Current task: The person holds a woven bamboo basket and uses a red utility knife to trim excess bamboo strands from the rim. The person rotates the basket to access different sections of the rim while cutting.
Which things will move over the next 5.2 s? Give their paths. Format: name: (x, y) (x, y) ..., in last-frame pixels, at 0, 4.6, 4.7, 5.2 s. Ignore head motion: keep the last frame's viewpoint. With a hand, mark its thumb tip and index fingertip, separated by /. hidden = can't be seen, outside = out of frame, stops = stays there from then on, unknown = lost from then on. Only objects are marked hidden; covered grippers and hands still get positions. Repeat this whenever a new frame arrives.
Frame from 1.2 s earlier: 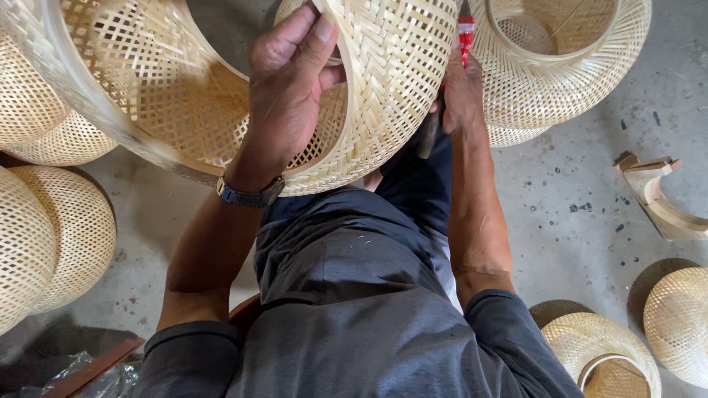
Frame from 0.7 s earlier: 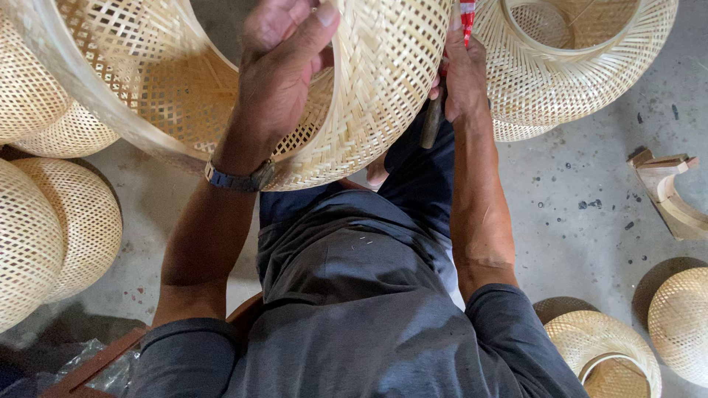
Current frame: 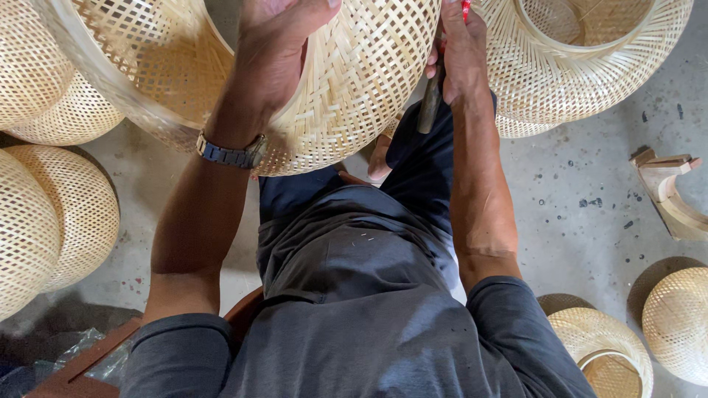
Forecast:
large woven bamboo basket: (243, 50) (213, 31) (205, 34) (192, 42)
red knife with wooden handle: (446, 53) (420, 76) (418, 75) (446, 54)
left hand: (330, 3)/outside outside outside (298, 13)/outside
right hand: outside/(429, 27) (382, 65)/(419, 9) (381, 71)/(416, 13) (427, 41)/outside

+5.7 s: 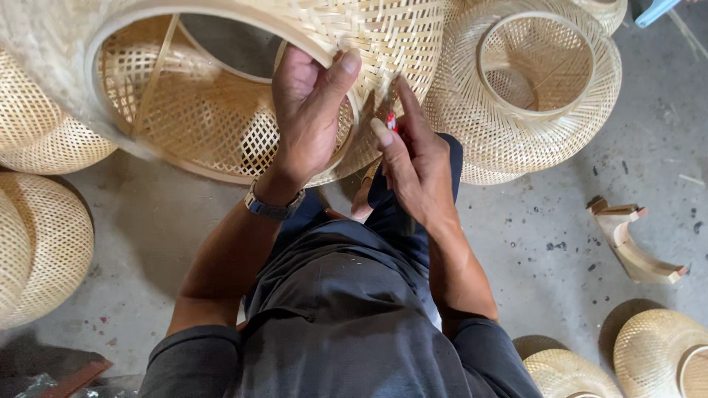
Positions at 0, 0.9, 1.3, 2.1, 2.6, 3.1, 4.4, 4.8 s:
red knife with wooden handle: (392, 130) (377, 116) (380, 119) (388, 125) (407, 116) (391, 135) (390, 100) (387, 101)
left hand: (348, 59)/(345, 43) (339, 90)/(338, 67) (345, 96)/(350, 87) (345, 103)/(354, 91) (295, 78)/(315, 75) (315, 82)/(301, 46) (311, 87)/(307, 63) (313, 88)/(311, 64)
right hand: (383, 130)/(407, 82) (361, 120)/(392, 61) (367, 123)/(392, 69) (372, 129)/(404, 70) (407, 104)/(414, 71) (378, 139)/(411, 78) (365, 124)/(380, 28) (367, 121)/(369, 27)

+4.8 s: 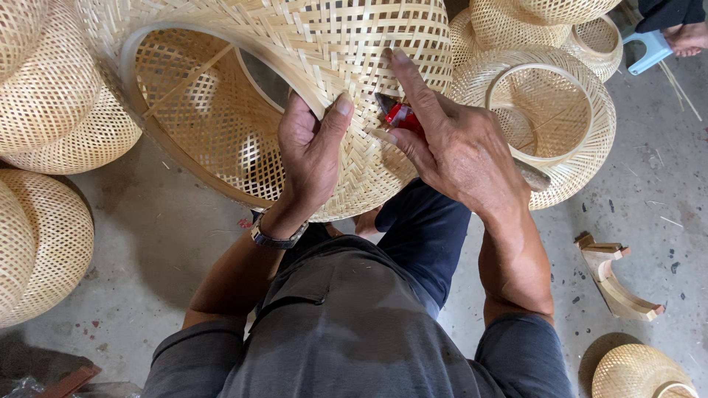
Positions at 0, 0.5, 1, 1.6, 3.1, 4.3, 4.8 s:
large woven bamboo basket: (265, 83) (270, 80) (272, 51) (288, 52) (271, 74) stops
red knife with wooden handle: (412, 122) (412, 123) (437, 130) (432, 128) (414, 109) (413, 110) (431, 108)
left hand: (341, 105)/(340, 83) (342, 107)/(341, 81) (343, 104)/(344, 75) (344, 103)/(344, 70) (343, 87)/(346, 57) (342, 91)/(348, 65) (340, 91)/(344, 65)
right hand: (389, 139)/(402, 55) (387, 136)/(382, 74) (381, 135)/(376, 87) (389, 124)/(372, 85) (387, 123)/(400, 45) (385, 119)/(377, 76) (391, 104)/(372, 70)

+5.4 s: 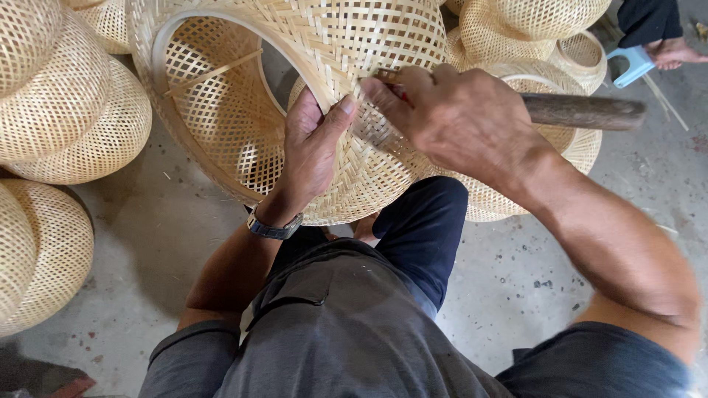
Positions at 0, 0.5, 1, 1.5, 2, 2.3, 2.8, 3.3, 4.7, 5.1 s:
red knife with wooden handle: (476, 103) (456, 111) (404, 133) (412, 123) (457, 122) (459, 135) (456, 140) (458, 139) (459, 121) (458, 129)
left hand: (347, 102)/(348, 74) (345, 97)/(349, 77) (344, 89)/(345, 64) (338, 94)/(339, 73) (315, 85)/(340, 73) (342, 113)/(355, 100) (344, 123)/(347, 111) (327, 105)/(333, 99) (337, 130)/(356, 118) (352, 131)/(365, 115)
right hand: (407, 102)/(374, 75) (423, 86)/(421, 46) (388, 141)/(408, 81) (402, 123)/(422, 73) (397, 149)/(454, 67) (401, 159)/(453, 75) (396, 167)/(451, 78) (401, 162)/(454, 80) (404, 139)/(453, 63) (405, 147)/(456, 73)

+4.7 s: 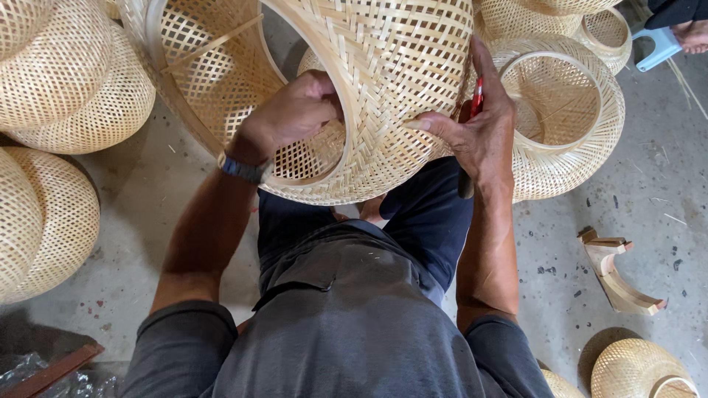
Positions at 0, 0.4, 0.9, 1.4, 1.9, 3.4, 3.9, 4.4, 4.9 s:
large woven bamboo basket: (299, 72) (289, 54) (289, 25) (290, 25) (278, 55) (294, 65) (297, 66) (307, 70) (305, 77)
red knife with wooden handle: (476, 108) (475, 117) (466, 124) (464, 122) (474, 111) (475, 110) (474, 109) (440, 123) (459, 120)
left hand: (342, 113)/(363, 101) (358, 114)/(373, 96) (338, 97)/(345, 91) (326, 108)/(333, 83) (342, 103)/(356, 86) (356, 78)/(366, 65) (340, 72)/(346, 14) (365, 63)/(358, 26) (368, 69)/(362, 33)
right hand: (414, 126)/(473, 41) (415, 135)/(476, 53) (410, 141)/(472, 57) (408, 140)/(467, 54) (419, 129)/(475, 50) (412, 126)/(471, 44) (417, 124)/(472, 50) (422, 128)/(435, 82) (405, 130)/(405, 61)

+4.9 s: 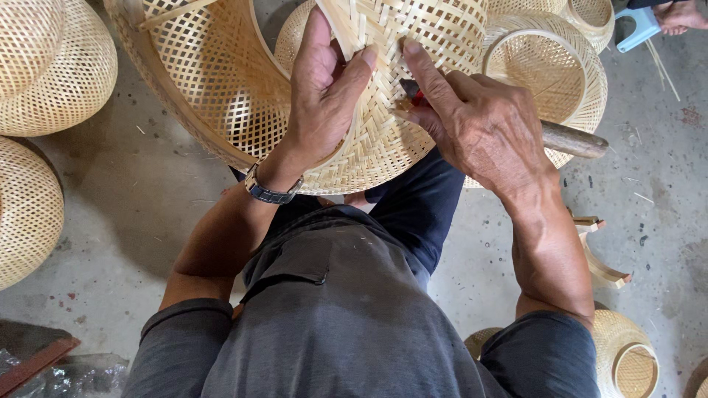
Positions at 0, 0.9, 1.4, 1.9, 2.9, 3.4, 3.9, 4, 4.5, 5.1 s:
large woven bamboo basket: (301, 61) (300, 61) (285, 55) (237, 34) (221, 30) (250, 28) (253, 38) (263, 50) (248, 46) (259, 39)
red knife with wooden handle: (465, 111) (478, 114) (440, 120) (393, 108) (379, 98) (440, 145) (421, 147) (413, 148) (419, 139) (383, 126)
left hand: (370, 53)/(364, 13) (365, 59)/(356, 12) (324, 38)/outside (347, 56)/(318, 2) (344, 64)/(312, 12) (279, 8)/outside outside outside outside (303, 5)/(304, 26)
right hand: (407, 120)/(411, 45) (406, 119)/(382, 75) (422, 132)/(441, 83) (379, 104)/(429, 42) (368, 97)/(396, 47) (464, 89)/(480, 58) (416, 118)/(416, 100) (408, 120)/(408, 96) (396, 127)/(423, 87) (371, 125)/(410, 72)

